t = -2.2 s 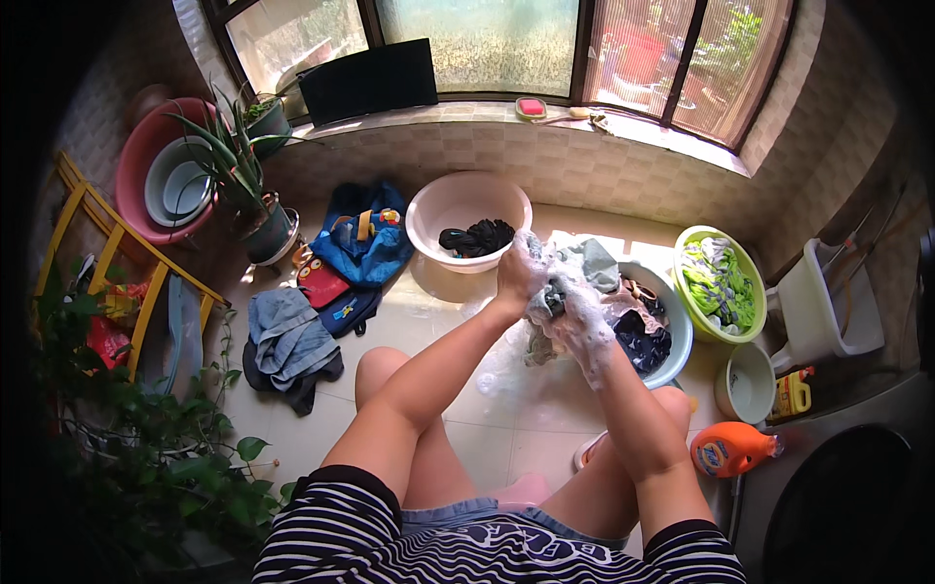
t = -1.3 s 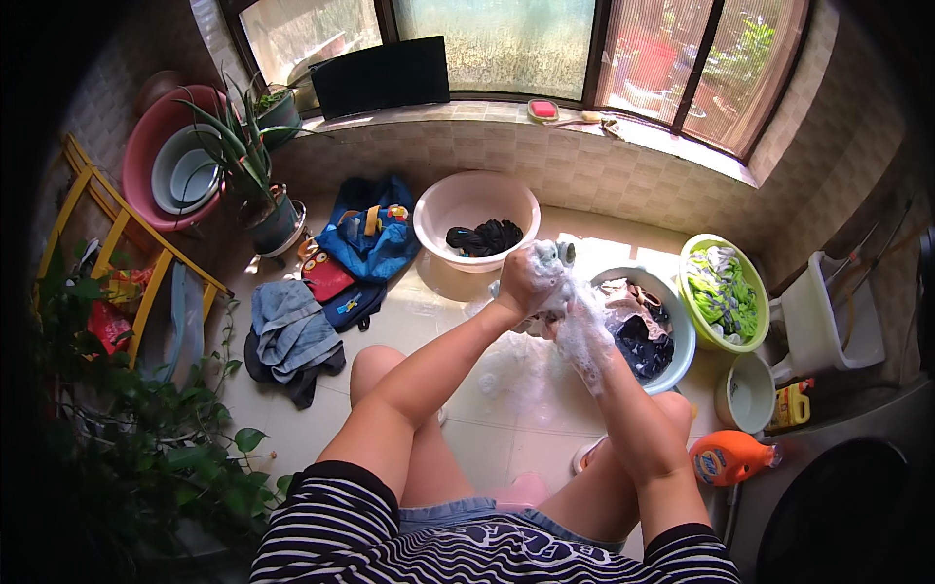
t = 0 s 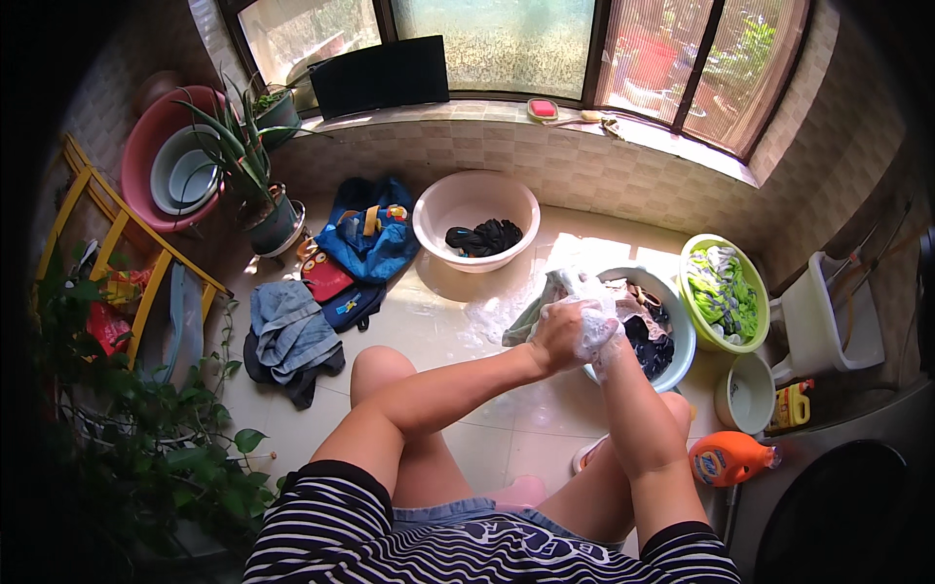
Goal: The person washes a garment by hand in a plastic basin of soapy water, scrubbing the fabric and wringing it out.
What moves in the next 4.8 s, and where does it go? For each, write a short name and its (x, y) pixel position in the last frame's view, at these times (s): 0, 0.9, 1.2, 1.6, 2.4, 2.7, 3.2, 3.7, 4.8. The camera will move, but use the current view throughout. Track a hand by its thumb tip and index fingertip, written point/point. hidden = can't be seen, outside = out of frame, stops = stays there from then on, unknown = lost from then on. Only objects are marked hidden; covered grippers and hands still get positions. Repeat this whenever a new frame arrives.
pale green garment: (552, 304) (535, 311) (522, 331) (526, 317) (528, 322) (526, 313) (533, 313) (537, 311) (531, 323)
left hand: (608, 322)/(600, 317) (556, 284)/(551, 255) (557, 286)/(554, 281) (551, 281)/(551, 277) (554, 275)/(553, 269) (543, 261)/(540, 260) (549, 243)/(550, 215) (554, 243)/(555, 228) (553, 248)/(560, 241)
right hand: (552, 298)/(544, 294) (522, 298)/(522, 294) (569, 272)/(550, 269) (559, 264)/(544, 259) (560, 262)/(550, 256) (550, 265)/(547, 256) (540, 280)/(536, 270) (584, 253)/(565, 242) (565, 262)/(539, 264)

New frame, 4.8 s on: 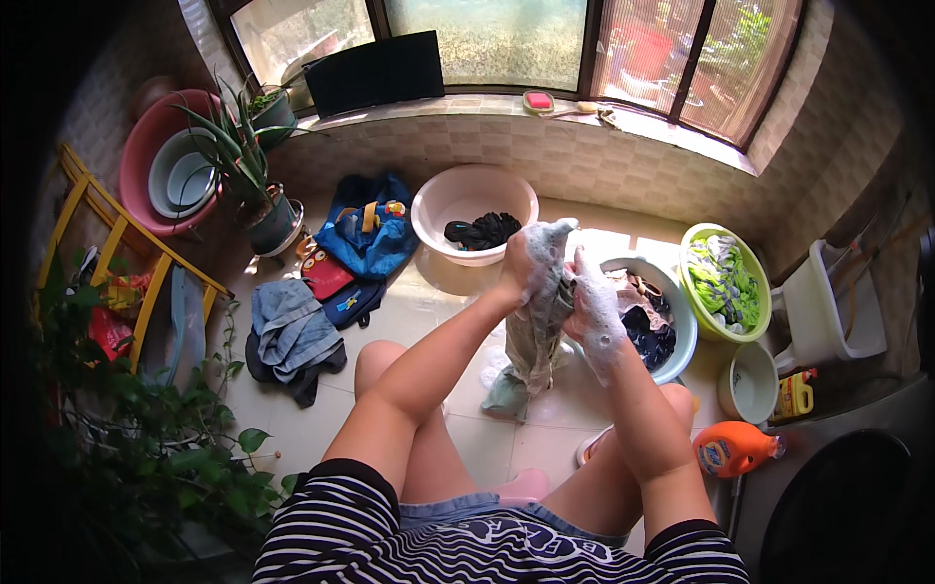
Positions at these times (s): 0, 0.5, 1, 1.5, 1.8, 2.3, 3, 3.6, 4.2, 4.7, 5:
pale green garment: (538, 315) (544, 306) (529, 324) (517, 312) (497, 306) (499, 321) (518, 297) (514, 276) (534, 296) (524, 297) (527, 301)
left hand: (559, 239)/(566, 233) (546, 237)/(549, 220) (578, 267)/(569, 266) (538, 227)/(522, 242) (509, 213)/(507, 226) (507, 251)/(510, 232) (513, 221)/(522, 217) (459, 220)/(454, 214) (511, 245)/(526, 242) (543, 230)/(548, 218) (564, 215)/(566, 207)
right hand: (571, 254)/(545, 256) (589, 245)/(576, 236) (572, 261)/(560, 259) (545, 282)/(548, 259) (535, 285)/(528, 276) (556, 257)/(549, 259) (569, 291)/(567, 285) (593, 241)/(589, 235) (576, 235)/(561, 240) (550, 268)/(557, 225) (529, 276)/(542, 229)

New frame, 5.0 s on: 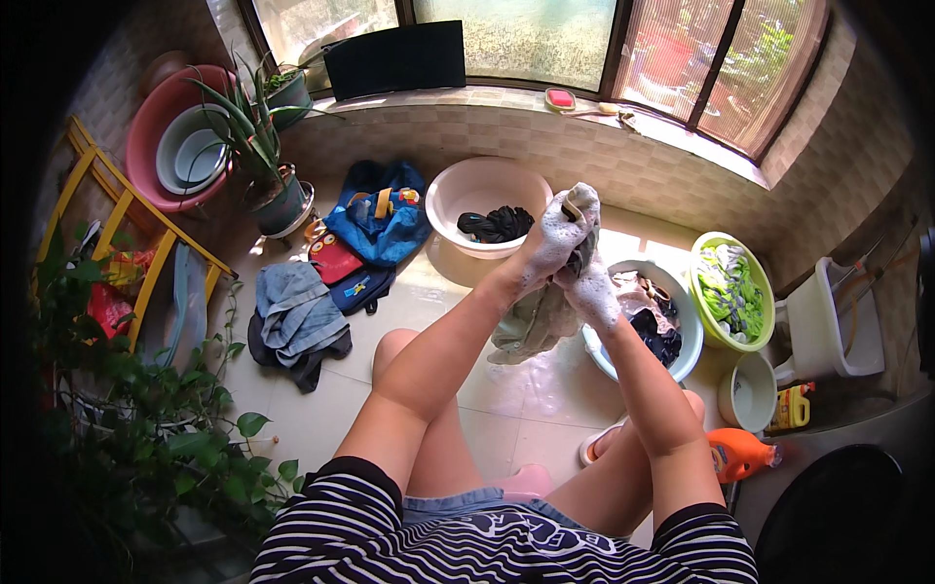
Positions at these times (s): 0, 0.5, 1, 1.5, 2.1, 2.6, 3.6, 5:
pale green garment: (549, 296) (578, 272) (600, 251) (606, 241) (582, 247) (557, 249) (555, 218) (579, 225)
left hand: (595, 215)/(596, 206) (563, 209)/(534, 186) (544, 297)/(538, 292) (550, 290)/(543, 270) (556, 256)/(519, 229) (549, 245)/(582, 262) (566, 217)/(597, 226) (584, 239)/(598, 236)
right hand: (552, 272)/(568, 226) (572, 259)/(572, 257) (601, 237)/(603, 237) (610, 228)/(607, 230) (602, 251)/(602, 243) (541, 301)/(540, 293) (562, 283)/(559, 278) (569, 263)/(559, 262)

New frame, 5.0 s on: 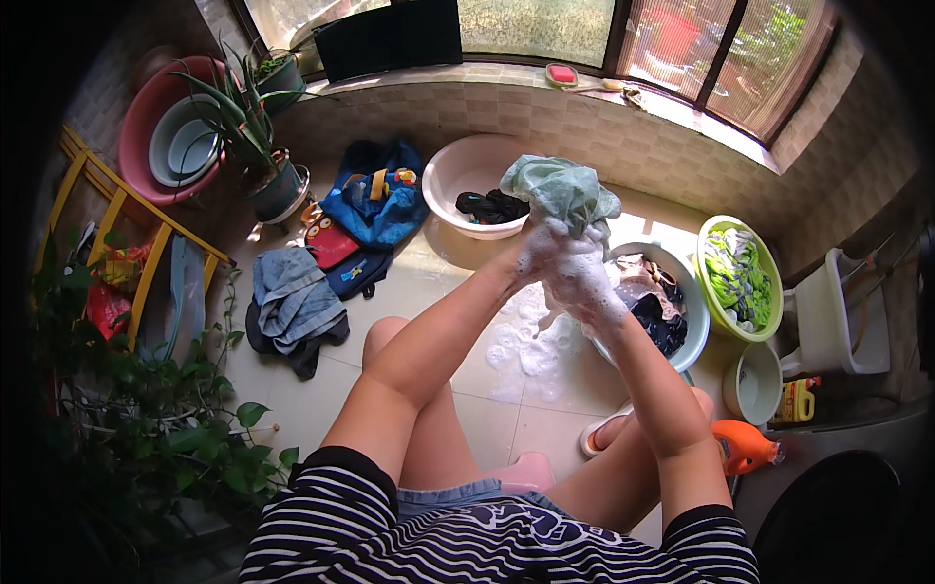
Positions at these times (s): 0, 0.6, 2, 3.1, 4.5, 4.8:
pale green garment: (564, 207) (534, 214) (529, 237) (567, 264) (554, 308) (555, 300)
left hand: (570, 222)/(584, 219) (565, 227)/(567, 210) (543, 213)/(554, 219) (572, 298)/(557, 283) (585, 296)/(580, 290) (581, 295)/(573, 279)
right hand: (555, 248)/(545, 247) (537, 277)/(535, 278) (549, 244)/(521, 264) (571, 233)/(572, 238) (556, 257)/(559, 243) (569, 231)/(566, 241)

